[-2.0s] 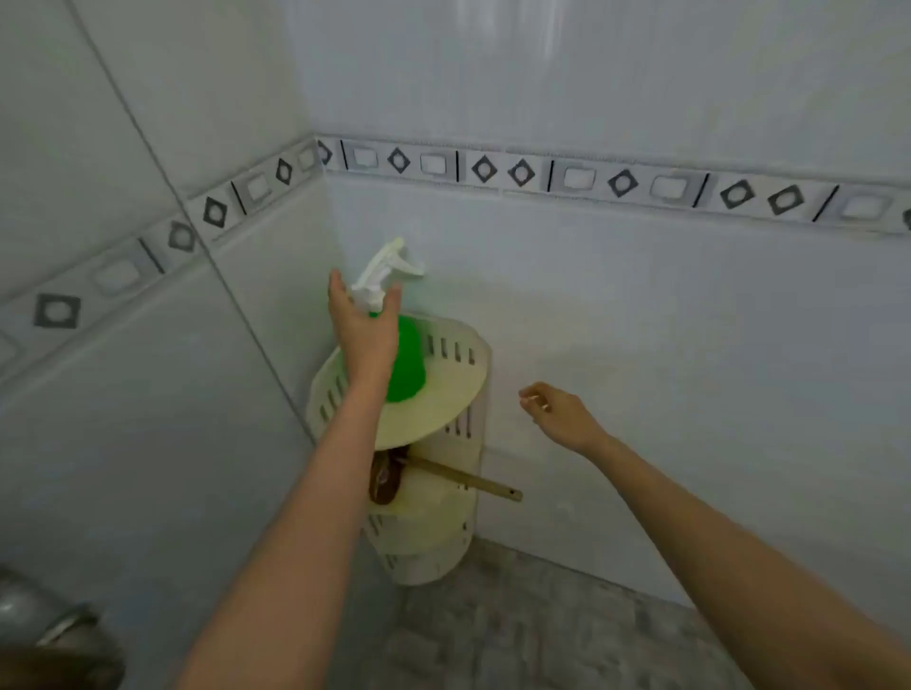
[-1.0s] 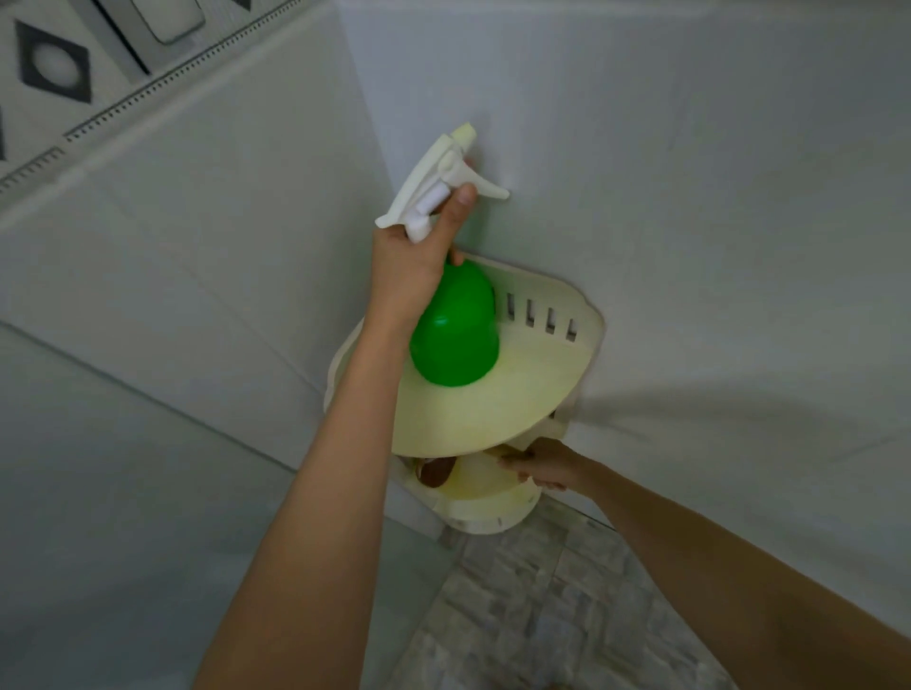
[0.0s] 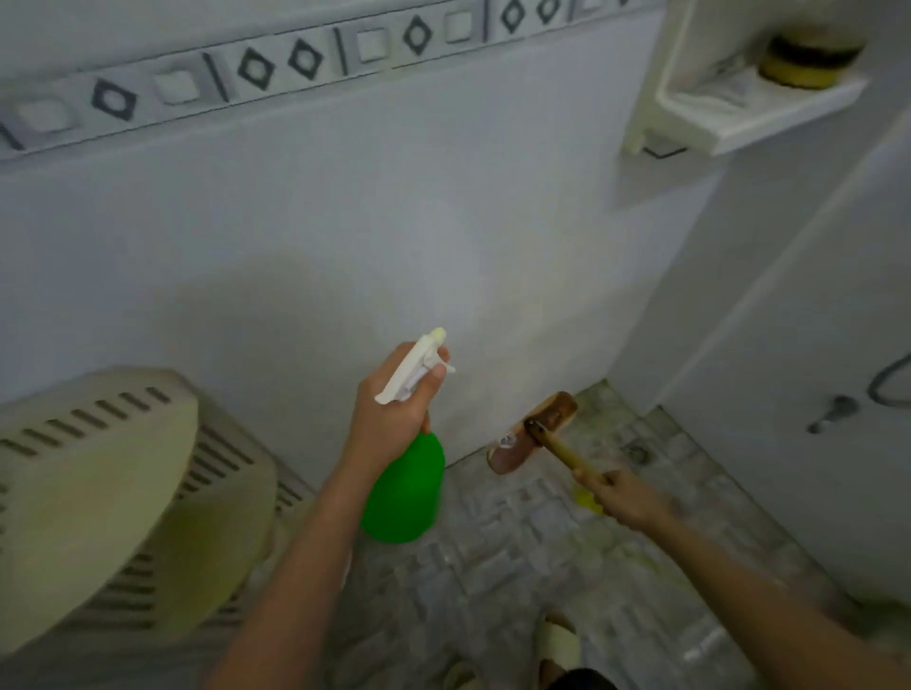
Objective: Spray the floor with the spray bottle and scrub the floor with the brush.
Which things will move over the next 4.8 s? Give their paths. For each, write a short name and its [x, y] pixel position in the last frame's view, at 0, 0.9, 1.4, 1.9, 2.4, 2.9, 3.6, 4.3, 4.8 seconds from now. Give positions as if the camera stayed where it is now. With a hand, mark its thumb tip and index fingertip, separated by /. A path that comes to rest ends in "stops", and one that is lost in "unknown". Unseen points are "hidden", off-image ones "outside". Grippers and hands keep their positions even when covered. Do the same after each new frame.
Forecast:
green spray bottle with white trigger: [407, 477] [563, 489] [519, 517] [513, 533] [523, 531] [532, 528] [535, 529] [529, 531] [526, 522]
wooden-handled scrub brush: [541, 434] [719, 458] [656, 480] [648, 488] [664, 510] [662, 524] [656, 508] [656, 508] [629, 495]
left hand: [437, 363]/[443, 349] [623, 441]/[622, 450] [578, 493]/[569, 502] [569, 502]/[554, 514] [587, 510]/[573, 518] [599, 509]/[581, 517] [585, 498]/[575, 511] [582, 498]/[571, 513] [568, 483]/[570, 489]
right hand: [568, 464]/[602, 503] [718, 479]/[711, 503] [663, 492]/[657, 509] [657, 499]/[652, 514] [670, 520]/[667, 539] [682, 536]/[680, 520] [670, 524]/[674, 525] [669, 525]/[674, 524] [645, 507]/[638, 497]

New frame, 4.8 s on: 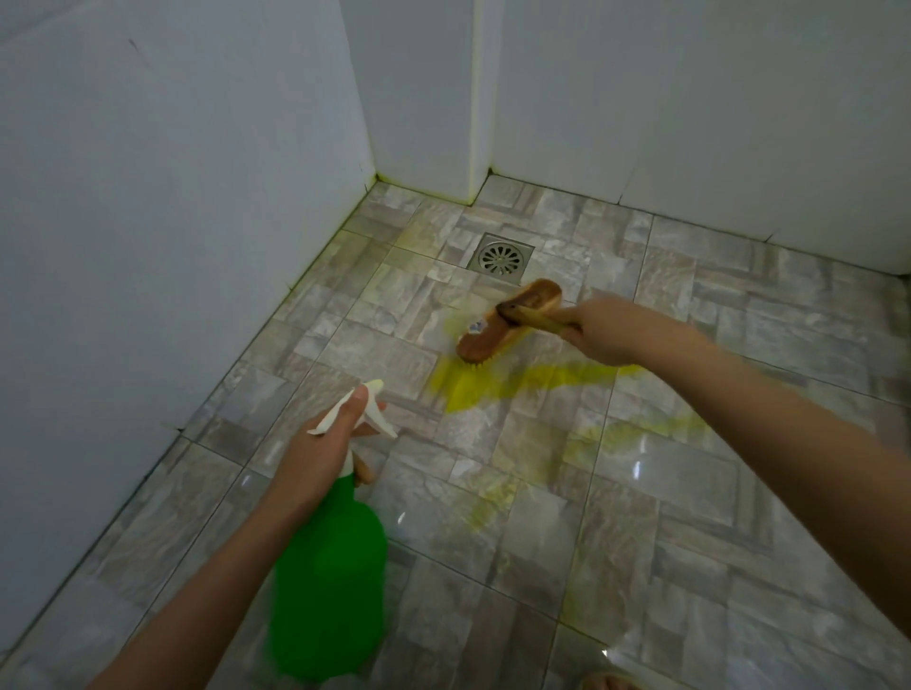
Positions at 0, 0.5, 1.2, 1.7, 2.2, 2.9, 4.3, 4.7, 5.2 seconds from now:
green spray bottle with white trigger: [332, 558] [289, 557] [242, 469] [227, 433] [215, 429] [215, 428] [196, 435] [187, 464] [175, 501]
wooden-handled scrub brush: [518, 316] [434, 325] [362, 235] [342, 252] [365, 197] [382, 204] [382, 241] [365, 264] [303, 293]
left hand: [360, 386]/[387, 397] [286, 383]/[310, 374] [245, 282]/[279, 302] [213, 258]/[252, 280] [192, 261]/[239, 279] [192, 260]/[240, 284] [171, 286]/[226, 302] [162, 302]/[219, 316] [145, 310]/[197, 323]
right hand: [562, 324]/[536, 315] [500, 347]/[514, 358] [409, 257]/[432, 272] [406, 257]/[444, 270] [413, 220]/[435, 234] [432, 214]/[467, 227] [427, 236]/[460, 241] [414, 264]/[451, 272] [346, 300]/[381, 313]

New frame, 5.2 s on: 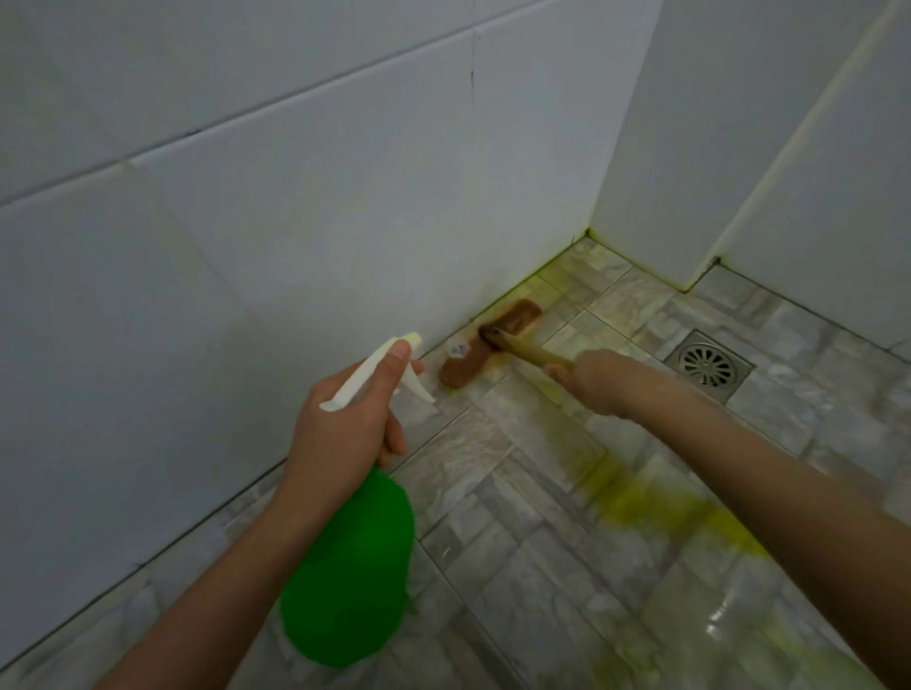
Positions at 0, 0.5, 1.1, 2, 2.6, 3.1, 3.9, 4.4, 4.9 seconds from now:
green spray bottle with white trigger: [353, 549] [337, 592] [331, 583] [408, 536] [442, 504] [439, 496] [438, 498] [449, 503] [458, 567]
wooden-handled scrub brush: [500, 340] [476, 332] [545, 376] [592, 331] [555, 289] [586, 260] [604, 274] [622, 298] [735, 377]
left hand: [395, 337]/[426, 359] [379, 369]/[407, 379] [374, 365]/[404, 388] [464, 331]/[487, 363] [489, 318]/[513, 349] [483, 306]/[504, 336] [478, 312]/[503, 345] [507, 316]/[525, 348] [535, 380]/[545, 410]
right hand: [543, 364]/[570, 388] [519, 359]/[556, 390] [602, 412]/[652, 445] [644, 356]/[681, 374] [610, 315]/[648, 345] [616, 300]/[641, 333] [651, 305]/[680, 333] [686, 321]/[704, 343] [799, 423]/[838, 476]

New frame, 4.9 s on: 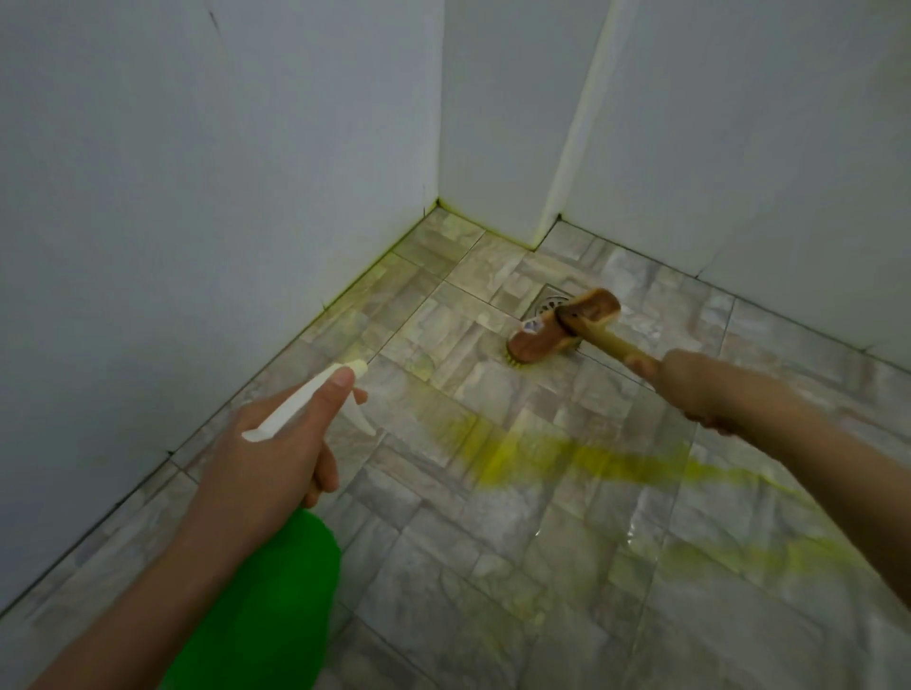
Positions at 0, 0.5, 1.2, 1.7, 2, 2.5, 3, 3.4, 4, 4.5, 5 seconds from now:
green spray bottle with white trigger: [270, 595] outside outside outside outside outside outside outside outside outside outside
wooden-handled scrub brush: [574, 323] [610, 351] outside outside [909, 673] [905, 665] [904, 664] [898, 655] [894, 643] [853, 506] [822, 472]
left hand: [334, 364]/[372, 392] [400, 436]/[417, 435] [635, 587]/[574, 639] [734, 635]/[666, 656] [733, 613]/[673, 657] [724, 611]/[634, 632] [722, 589]/[620, 615] [674, 552]/[601, 606] [626, 497]/[576, 553] [673, 507]/[627, 568] [726, 494]/[672, 568]
right hand: [626, 355]/[662, 394] [657, 403]/[679, 439] outside outside outside outside outside outside outside [891, 571]/[860, 494] [847, 536]/[825, 458]

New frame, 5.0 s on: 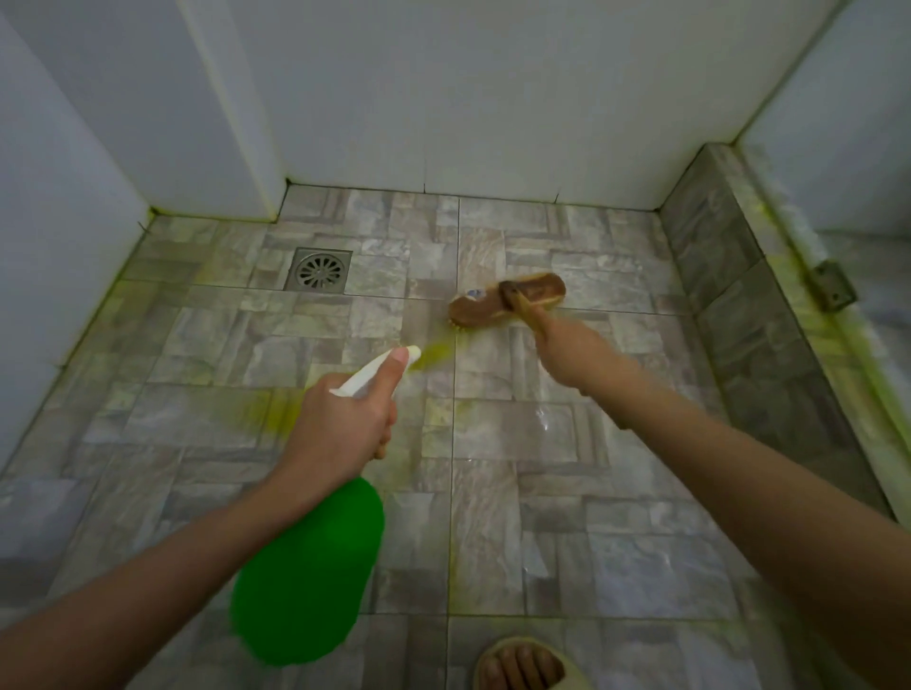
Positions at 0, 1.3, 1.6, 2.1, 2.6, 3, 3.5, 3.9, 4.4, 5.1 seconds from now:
green spray bottle with white trigger: [315, 555] [496, 465] [520, 427] [519, 380] [465, 347] [408, 322] [341, 337] [288, 362] [237, 356] [180, 353]
wooden-handled scrub brush: [515, 300] [627, 263] [651, 260] [638, 205] [623, 206] [561, 211] [507, 255] [475, 236] [426, 231] [372, 220]
left hand: [401, 345]/[395, 416] [523, 287]/[534, 299] [548, 262]/[556, 289] [548, 232]/[561, 259] [516, 205]/[531, 240] [447, 172]/[480, 197] [378, 195]/[405, 241] [312, 207]/[353, 248] [256, 200]/[301, 236] [174, 196]/[216, 223]
right hand: [543, 335]/[514, 290] [646, 306]/[628, 255] [661, 298]/[651, 248] [650, 236]/[639, 194] [631, 225]/[626, 201] [573, 241]/[561, 201] [524, 308]/[515, 246] [498, 273]/[474, 224] [444, 279]/[427, 220] [386, 261]/[378, 207]

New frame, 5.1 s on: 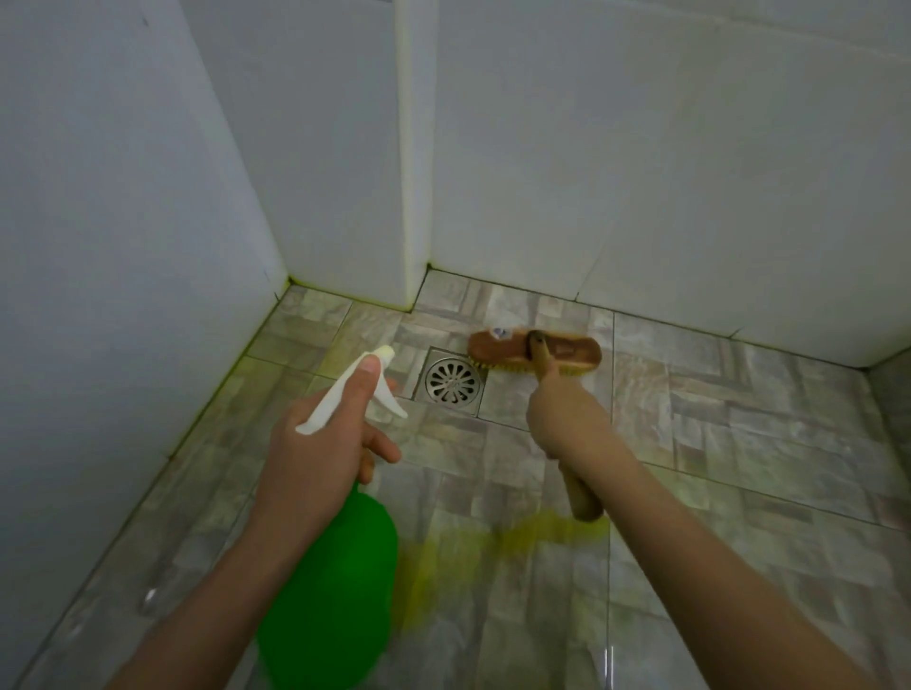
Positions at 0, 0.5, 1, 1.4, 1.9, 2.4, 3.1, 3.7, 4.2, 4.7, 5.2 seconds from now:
green spray bottle with white trigger: [333, 572] [297, 586] [261, 586] [216, 616] [109, 682] [102, 688] [109, 671] outside outside outside outside
wooden-handled scrub brush: [538, 351] [494, 289] [465, 334] [446, 366] [283, 323] [305, 333] [307, 329] [275, 327] [184, 446] [194, 441] [362, 369]
left hand: [364, 350]/[395, 375] [333, 350]/[359, 363] [289, 354]/[321, 370] [223, 367]/[279, 386] [91, 404]/[185, 430] [91, 421]/[193, 429] [111, 398]/[196, 414] outside/[82, 474] outside/[33, 514] outside outside/[80, 538]
right hand: [548, 405]/[546, 336] [499, 335]/[503, 280] [483, 396]/[478, 322] [478, 418]/[451, 369] [332, 336]/[359, 340] [350, 339]/[393, 353] [339, 333]/[383, 349] [310, 355]/[345, 373] [253, 455]/[301, 456] [252, 451]/[302, 454] [411, 385]/[456, 399]

